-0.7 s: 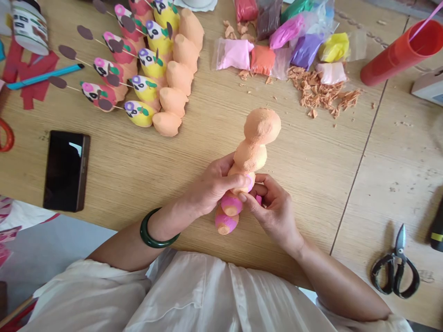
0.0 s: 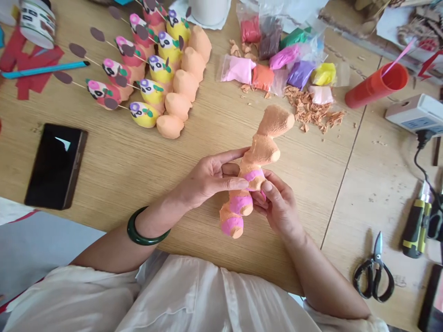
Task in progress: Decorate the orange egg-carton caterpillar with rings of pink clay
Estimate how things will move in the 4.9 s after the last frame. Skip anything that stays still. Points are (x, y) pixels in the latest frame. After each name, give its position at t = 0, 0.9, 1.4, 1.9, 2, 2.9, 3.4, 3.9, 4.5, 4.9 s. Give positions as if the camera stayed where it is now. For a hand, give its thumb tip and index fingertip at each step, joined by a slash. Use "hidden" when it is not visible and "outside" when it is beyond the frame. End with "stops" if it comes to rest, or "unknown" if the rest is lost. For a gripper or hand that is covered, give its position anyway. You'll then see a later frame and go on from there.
orange egg-carton strip with pink rings: (253, 171) (248, 172) (242, 173) (241, 174) (248, 171) (253, 175) (254, 176) (259, 176) (261, 178) (256, 184)
lump of pink clay: (263, 196) hidden hidden hidden hidden (265, 192) (269, 192) (273, 194) hidden hidden
left hand: (254, 183)/(255, 148) (251, 175)/(251, 178) (251, 176)/(245, 180) (251, 175)/(240, 180) (249, 170)/(246, 174) (258, 178)/(261, 157) (259, 174)/(261, 157) (267, 184)/(263, 146) (259, 166)/(262, 159) (264, 181)/(257, 178)
right hand: (260, 178)/(250, 178) (251, 189)/(247, 182) (238, 193)/(244, 187) (239, 190)/(246, 187) (248, 183)/(249, 184) (263, 173)/(261, 188) (267, 172)/(267, 190) (276, 175)/(270, 191) (276, 189)/(270, 187) (257, 198)/(264, 201)

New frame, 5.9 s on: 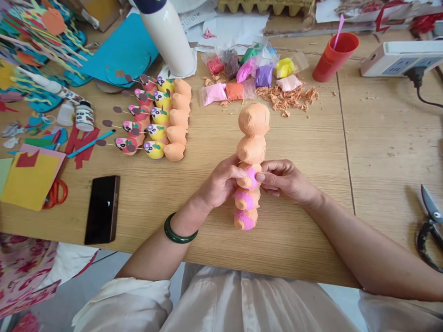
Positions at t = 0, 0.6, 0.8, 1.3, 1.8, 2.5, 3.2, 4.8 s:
orange egg-carton strip with pink rings: (249, 170) (249, 169) (250, 169) (249, 169) (248, 171) (253, 164) (254, 162) (264, 169)
left hand: (249, 170)/(250, 169) (248, 168)/(251, 164) (249, 166)/(250, 165) (251, 168)/(251, 171) (256, 171)/(247, 170) (262, 175)/(253, 131) (264, 178)/(251, 134) (260, 166)/(262, 181)
right hand: (252, 179)/(265, 187) (253, 179)/(265, 187) (253, 180)/(264, 187) (252, 181)/(265, 187) (253, 175)/(270, 184) (262, 158)/(272, 174) (258, 162)/(269, 176) (278, 158)/(280, 176)

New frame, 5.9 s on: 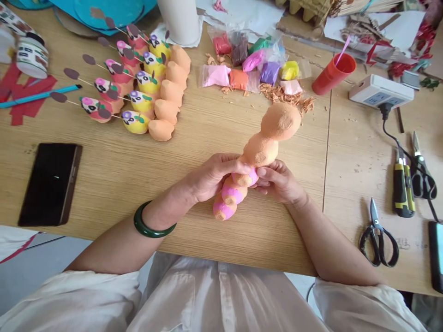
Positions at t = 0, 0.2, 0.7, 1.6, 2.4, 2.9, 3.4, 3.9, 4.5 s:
orange egg-carton strip with pink rings: (251, 164) (245, 168) (247, 169) (252, 162) (262, 178) (253, 176) (244, 172) (237, 159) (240, 164)
left hand: (264, 168)/(238, 176) (266, 174)/(241, 176) (265, 168)/(251, 169) (258, 170)/(256, 139) (260, 183)/(264, 168) (260, 174)/(254, 176) (261, 178)/(239, 180) (255, 144)/(239, 163) (240, 144)/(239, 134)
right hand: (256, 169)/(255, 177) (251, 168)/(252, 177) (255, 158)/(261, 173) (260, 146)/(269, 163) (274, 164)/(276, 176) (264, 170)/(271, 185) (252, 168)/(260, 181) (251, 154)/(254, 158) (262, 149)/(262, 148)

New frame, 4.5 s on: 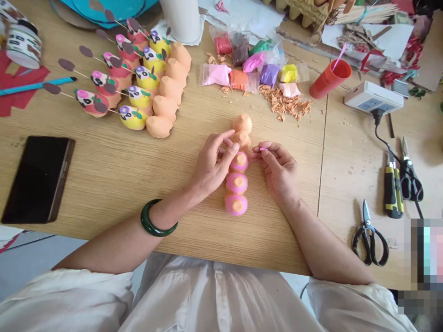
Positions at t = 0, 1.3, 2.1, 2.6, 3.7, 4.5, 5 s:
lump of pink clay: (263, 150) (257, 163) (254, 162) (254, 161) hidden hidden (270, 160)
left hand: (240, 143)/(238, 134) (257, 162)/(260, 164) (260, 164)/(260, 157) (257, 168)/(259, 151) (256, 167)/(255, 163) (249, 144)/(242, 152) (240, 138)/(237, 144)
right hand: (261, 148)/(261, 148) (256, 157)/(254, 174) (258, 154)/(256, 172) (259, 153)/(255, 170) (256, 155)/(254, 169) (253, 152)/(253, 162) (267, 147)/(264, 154)

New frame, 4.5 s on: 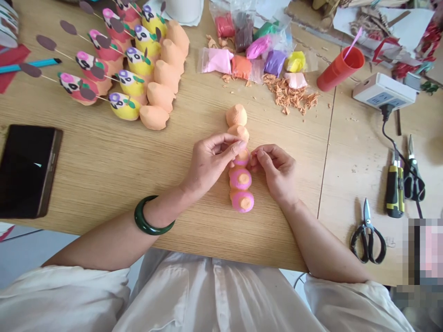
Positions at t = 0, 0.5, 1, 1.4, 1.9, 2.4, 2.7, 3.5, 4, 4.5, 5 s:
orange egg-carton strip with pink rings: (239, 159) (239, 159) (239, 159) (241, 150) (239, 149) (237, 157) (238, 155) (246, 163) (245, 161) (244, 160) (237, 166)
tiny strip of pink clay: hidden hidden (243, 142) (242, 132) (246, 134) (247, 139) (234, 113) (267, 146) (269, 146) (261, 149) (254, 156)
left hand: (252, 138)/(244, 146) (242, 131)/(239, 138) (237, 135)/(242, 148) (247, 144)/(242, 135) (245, 147)/(250, 138) (243, 144)/(248, 144) (247, 149)/(235, 113) (251, 165)/(268, 144) (251, 162)/(255, 127) (253, 155)/(241, 134) (248, 152)/(242, 155)
right hand: (255, 146)/(255, 157) (270, 142)/(267, 149) (269, 148)/(267, 149) (265, 149)/(265, 149) (259, 148)/(258, 133) (253, 151)/(250, 145) (254, 152)/(250, 145) (275, 146)/(261, 149) (273, 142)/(266, 155) (264, 144)/(260, 156) (256, 150)/(254, 161)

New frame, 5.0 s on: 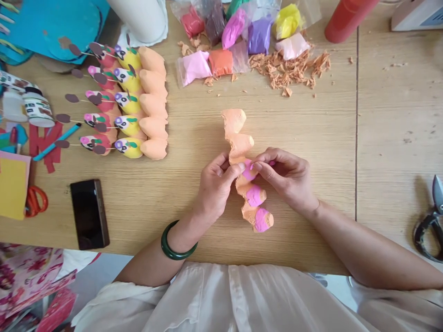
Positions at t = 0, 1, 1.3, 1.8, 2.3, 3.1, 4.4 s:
orange egg-carton strip with pink rings: (246, 170) (243, 168) (244, 172) (245, 170) (243, 161) (243, 159) (238, 165)
lump of pink clay: hidden hidden hidden hidden hidden (269, 165) (262, 172)
left hand: (247, 161)/(242, 164) (244, 163)/(246, 158) (247, 162)/(249, 154) (256, 171)/(250, 145) (250, 163)/(240, 141) (250, 162)/(241, 144) (247, 167)/(243, 158)
right hand: (249, 164)/(255, 170) (249, 173)/(249, 175) (251, 174)/(245, 173) (253, 172)/(246, 169) (262, 157)/(253, 145) (245, 174)/(245, 153) (240, 182)/(243, 162)

